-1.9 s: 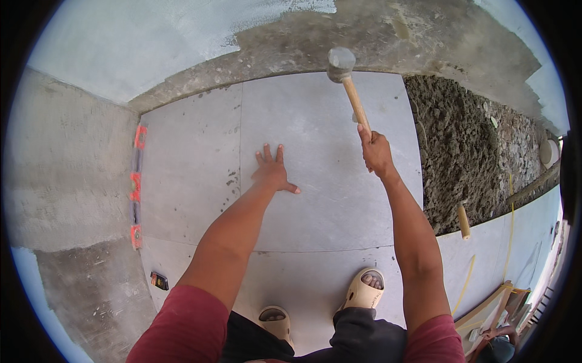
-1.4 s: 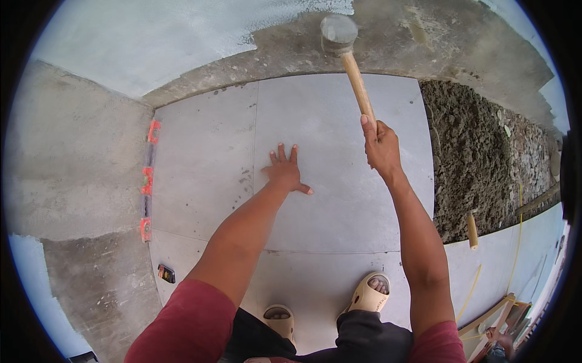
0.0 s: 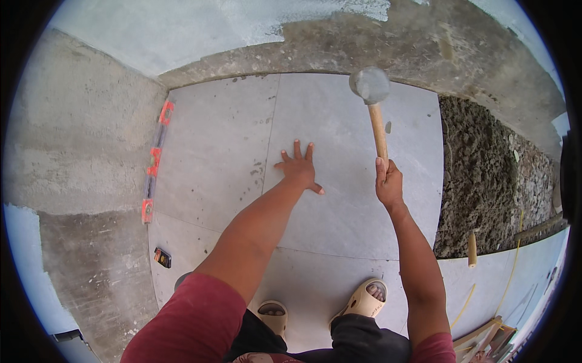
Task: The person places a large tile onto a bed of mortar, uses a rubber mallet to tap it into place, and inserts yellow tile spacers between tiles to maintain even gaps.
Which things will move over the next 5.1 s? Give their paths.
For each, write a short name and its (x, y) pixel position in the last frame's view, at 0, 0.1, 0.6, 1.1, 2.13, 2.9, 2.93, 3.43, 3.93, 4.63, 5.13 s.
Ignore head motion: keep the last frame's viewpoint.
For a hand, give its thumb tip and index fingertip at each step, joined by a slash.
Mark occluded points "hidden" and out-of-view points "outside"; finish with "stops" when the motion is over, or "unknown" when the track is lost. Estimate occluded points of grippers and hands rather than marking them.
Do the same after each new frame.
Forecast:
rubber mallet with wooden handle: (375, 111) (365, 104) (398, 142) (402, 228) (392, 175) (382, 219) (388, 225) (396, 195) (387, 221) (413, 244) (444, 186)
left hand: (322, 194)/(309, 144) (319, 193)/(305, 143) (317, 190)/(304, 143) (314, 235)/(303, 189) (320, 266)/(296, 246) (322, 268)/(295, 247) (323, 268)/(297, 247) (293, 249)/(262, 240) (320, 247)/(299, 211) (348, 205)/(340, 156) (354, 205)/(337, 156)
right hand: (377, 158)/(379, 172) (375, 144)/(381, 167) (404, 166)/(401, 189) (393, 277)/(389, 285) (391, 227)/(386, 242) (373, 260)/(375, 264) (373, 257)/(376, 263) (403, 243)/(394, 258) (391, 254)/(378, 268) (378, 257)/(364, 270) (411, 196)/(392, 211)

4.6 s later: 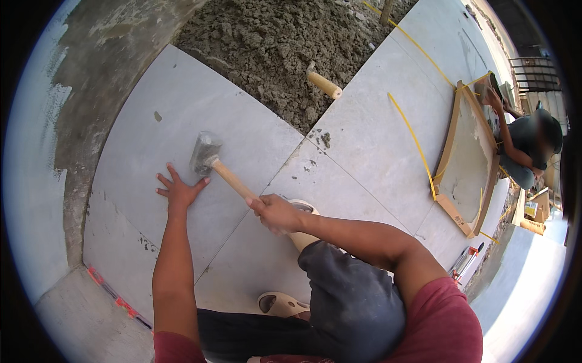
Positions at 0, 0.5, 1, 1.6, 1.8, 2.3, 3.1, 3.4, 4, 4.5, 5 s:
rubber mallet with wooden handle: (224, 171) (189, 102) (181, 97) (207, 99) (284, 142) (381, 187) (389, 213) stops
left hand: (208, 184)/(165, 167) (210, 179)/(164, 169) (210, 184)/(167, 169) (205, 183)/(162, 168) (202, 181)/(161, 164) (187, 171)/(154, 154) (299, 217)/(280, 189) (329, 225)/(311, 192) (342, 250)/(324, 215) (337, 273)/(324, 240) (327, 325)/(313, 308)
right hand: (246, 197)/(259, 213) (205, 133)/(212, 158) (205, 134)/(214, 158) (216, 141)/(230, 160) (284, 192)/(296, 196) (355, 222)/(358, 226) (334, 310)/(345, 304) (336, 310)/(348, 301) (334, 313)/(344, 306) (332, 298)/(336, 298) (331, 314)/(343, 311)

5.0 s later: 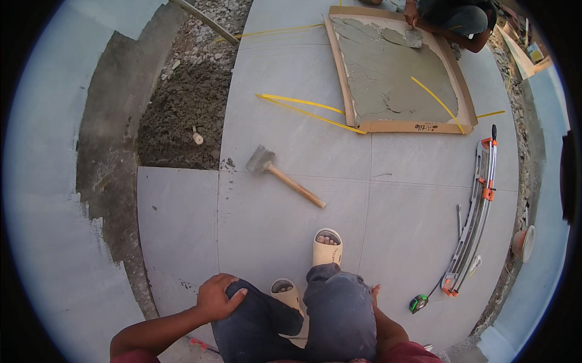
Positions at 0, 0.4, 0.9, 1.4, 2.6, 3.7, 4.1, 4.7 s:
left hand: (243, 293)/(235, 282) (272, 337)/(248, 311) (124, 207)/(130, 211) (112, 60)/(117, 77) outside outside outside outside
right hand: (361, 293)/(372, 285) (355, 307)/(345, 311) (404, 292)/(380, 313) (335, 8)/(331, 45) outside outside outside outside

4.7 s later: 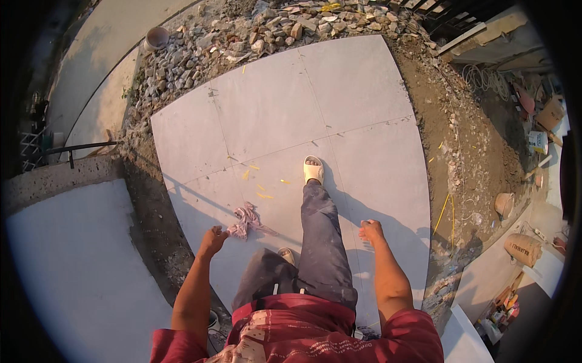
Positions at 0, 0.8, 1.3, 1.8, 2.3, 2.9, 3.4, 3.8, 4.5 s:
bunch of yellow tile spacers: hidden (239, 169) (232, 160) (228, 158) (254, 166) (274, 164) (282, 175) (259, 191) (243, 210)
left hand: (227, 231)/(219, 226) (238, 167)/(239, 174) (233, 161)/(231, 167) (227, 161)/(225, 164) (255, 167)/(258, 173) (274, 165)/(279, 170) (280, 175)/(286, 180) (259, 191)/(265, 193) (242, 208)/(250, 209)
right hand: (362, 222)/(361, 225) (344, 135)/(346, 140) (336, 124)/(341, 124) (321, 137)/(322, 141) (318, 141)/(319, 145) (320, 142)/(319, 145) (284, 178)/(288, 180) (265, 194)/(270, 189) (257, 178)/(260, 176)

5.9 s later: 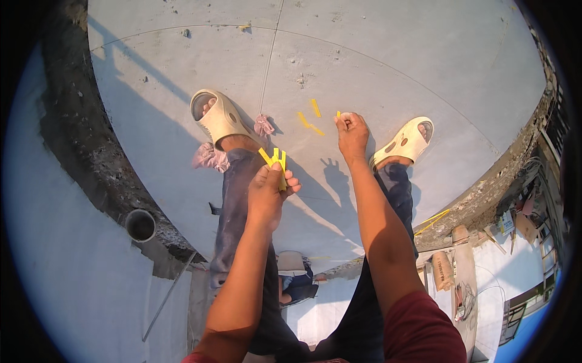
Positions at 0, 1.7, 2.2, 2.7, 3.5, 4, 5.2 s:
bunch of yellow tile spacers: (276, 162) (249, 161) (256, 157) (257, 152) (239, 155) (251, 147) (147, 139)
left hand: (276, 162)/(284, 167) (255, 167)/(263, 167) (260, 162)/(271, 162) (257, 157)/(271, 156) (235, 155)/(258, 162) (260, 147)/(265, 148) (144, 136)/(153, 130)
right hand: (334, 123)/(340, 120) (318, 137)/(323, 134) (289, 157)/(289, 155) (296, 154)/(296, 150) (292, 157)/(293, 156) (278, 163)/(261, 140) (175, 18)/(174, 10)

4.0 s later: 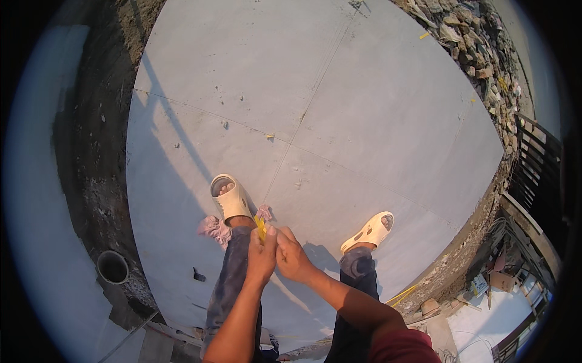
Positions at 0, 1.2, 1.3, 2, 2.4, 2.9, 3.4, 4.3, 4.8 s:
bunch of yellow tile spacers: (261, 227) (176, 198) (171, 199) (136, 248) (122, 327) (144, 356) outside outside outside
single yellow tile spacer: (148, 93) (148, 93) (148, 93) (154, 95) (40, 188) (75, 272) (140, 352) outside (143, 336)
left hand: (270, 228)/(269, 230) (176, 195)/(185, 194) (172, 197)/(180, 196) (130, 253)/(144, 251) (117, 331)/(127, 328) (142, 357)/(142, 353) outside outside outside
right hand: (280, 241)/(271, 223) (219, 105)/(219, 98) (210, 102)/(210, 96) (193, 76)/(201, 73) (54, 151)/(47, 155) (74, 262)/(75, 261) (138, 347)/(137, 345) outside/(162, 362) (143, 333)/(143, 332)

